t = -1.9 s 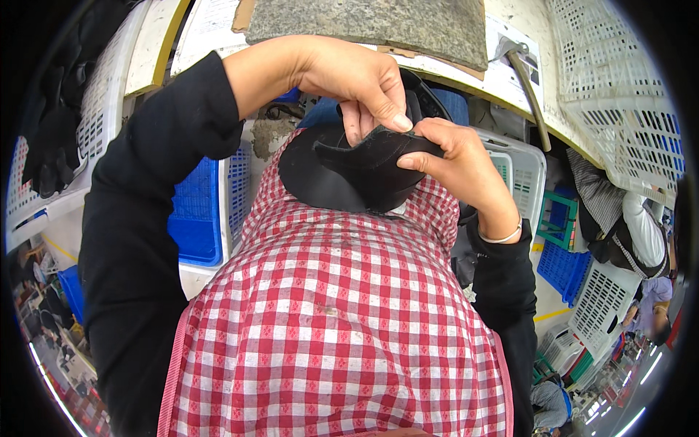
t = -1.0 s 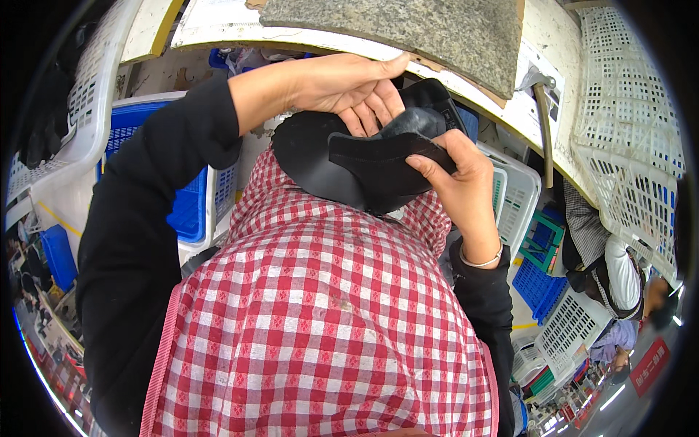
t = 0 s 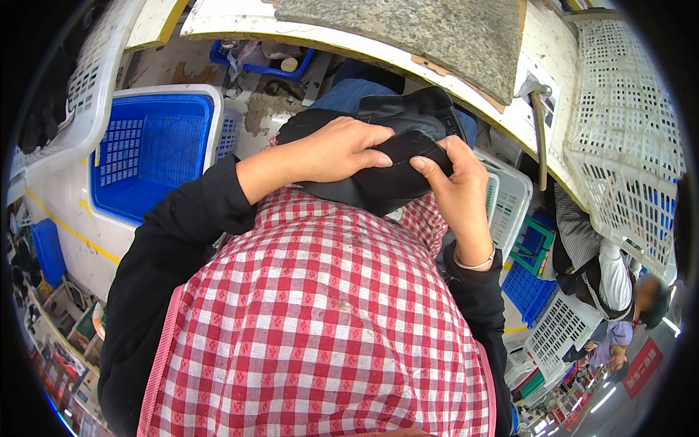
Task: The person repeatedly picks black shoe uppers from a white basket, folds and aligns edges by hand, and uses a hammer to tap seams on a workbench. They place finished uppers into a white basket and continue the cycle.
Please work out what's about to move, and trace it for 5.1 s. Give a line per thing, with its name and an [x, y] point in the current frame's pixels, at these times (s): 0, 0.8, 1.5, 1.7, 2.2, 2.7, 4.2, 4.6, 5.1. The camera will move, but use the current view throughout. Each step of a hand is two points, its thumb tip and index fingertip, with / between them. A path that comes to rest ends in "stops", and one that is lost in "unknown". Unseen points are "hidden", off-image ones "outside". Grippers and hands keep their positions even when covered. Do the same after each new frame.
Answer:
black leather shoe upper: [377, 164] [385, 166] [381, 165] [378, 167] [377, 162] [406, 117] outside outside outside
hammer with wooden handle: [538, 115] [538, 115] [538, 115] [538, 115] [538, 115] [538, 115] [554, 103] outside [425, 7]
left hand: [389, 163]/[384, 151] [403, 152]/[397, 143] [376, 155]/[375, 145] [411, 149]/[411, 141] [435, 137]/[429, 141] [423, 166]/[424, 156] outside outside outside
right hand: [412, 162]/[433, 152] [421, 156]/[432, 155] [424, 158]/[436, 156] [416, 159]/[431, 152] [410, 160]/[430, 150] [418, 163]/[429, 154] [541, 112]/[539, 111] [450, 2]/[468, 12] [428, 20]/[445, 21]

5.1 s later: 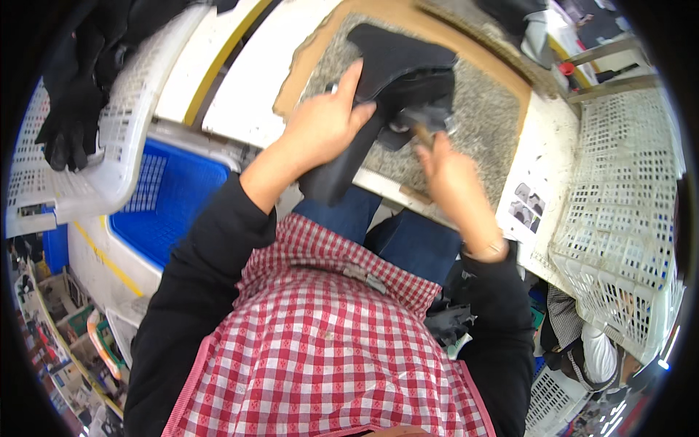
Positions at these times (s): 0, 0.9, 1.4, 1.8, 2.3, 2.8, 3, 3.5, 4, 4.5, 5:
black leather shoe upper: [388, 93] [492, 83] [495, 79] [526, 94] [470, 114] [460, 111] [468, 111] outside outside stops
hammer with wooden handle: [422, 129] [490, 192] [485, 213] [523, 234] [489, 176] [498, 143] [467, 143] [544, 196] [559, 184] stops
black pen: hidden hidden hidden hidden hidden hidden hidden hidden [515, 154] [526, 178] [540, 168]
black shoe upper with dark lining: outside outside outside outside outside outside outside outside outside outside [450, 67]
left hand: [367, 110]/[353, 66] [475, 54]/[476, 20] [468, 96]/[451, 76] [532, 84]/[535, 71] [425, 91]/[465, 84] [445, 64]/[444, 63] [442, 63]/[443, 61] outside [303, 15]/outside outside [463, 92]/[474, 68]
right hand: [421, 147]/[439, 144] [482, 206]/[491, 212] [471, 220]/[480, 214] [505, 246]/[504, 235] [485, 200]/[494, 206] [468, 161]/[483, 171] [462, 161]/[477, 168] [533, 218]/[540, 209] [507, 158]/[511, 170] [526, 170]/[521, 177] [543, 163]/[534, 154]

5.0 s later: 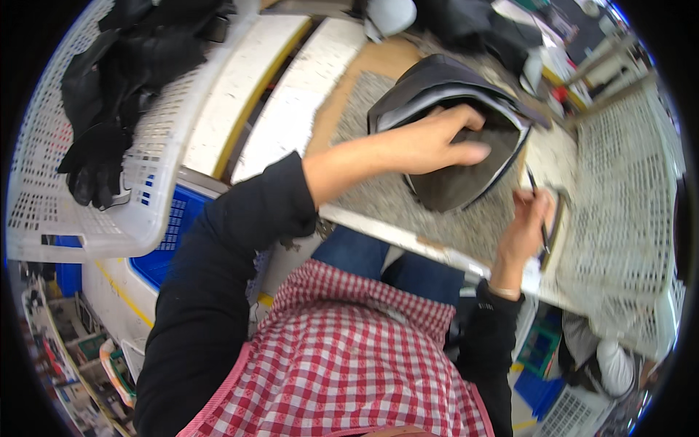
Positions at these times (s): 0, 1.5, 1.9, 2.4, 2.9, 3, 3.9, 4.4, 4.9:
black pen: [538, 205] [489, 228] [498, 248] [492, 247] [494, 248] [504, 245] [474, 219] [468, 226] [482, 244]
black shoe upper with dark lining: [453, 129] [455, 150] [499, 138] [501, 146] stops
shoe upper with white lining: hidden hidden [306, 10] [306, 7] outside outside [403, 156] [399, 159] [477, 129]
left hand: [466, 154]/[474, 126] [462, 174]/[460, 166] [528, 177]/[536, 175] outside outside outside [411, 201]/[425, 194] [411, 202]/[424, 196] [470, 188]/[479, 187]
right hand: [541, 201]/[532, 192] [465, 210]/[473, 222] [491, 225]/[487, 229] [477, 225]/[474, 230] [478, 224]/[473, 228] [494, 222]/[484, 224] [444, 205]/[452, 215] [438, 207]/[449, 220] [476, 239]/[466, 220]

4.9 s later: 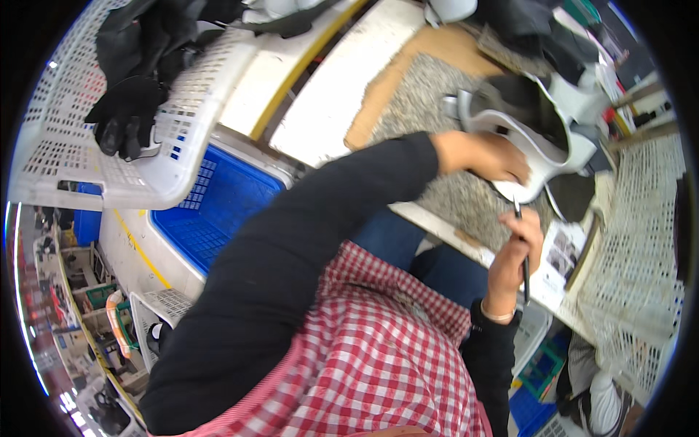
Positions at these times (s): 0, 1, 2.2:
black pen: [522, 249] [486, 190] [516, 238]
shoe upper with white and olive lining: [284, 16] [350, 65] [390, 126]
left hand: [514, 190]/[522, 191] [268, 87]/[275, 82] [431, 171]/[434, 152]
right hand: [517, 243]/[509, 221] [474, 170]/[477, 152] [488, 204]/[473, 203]

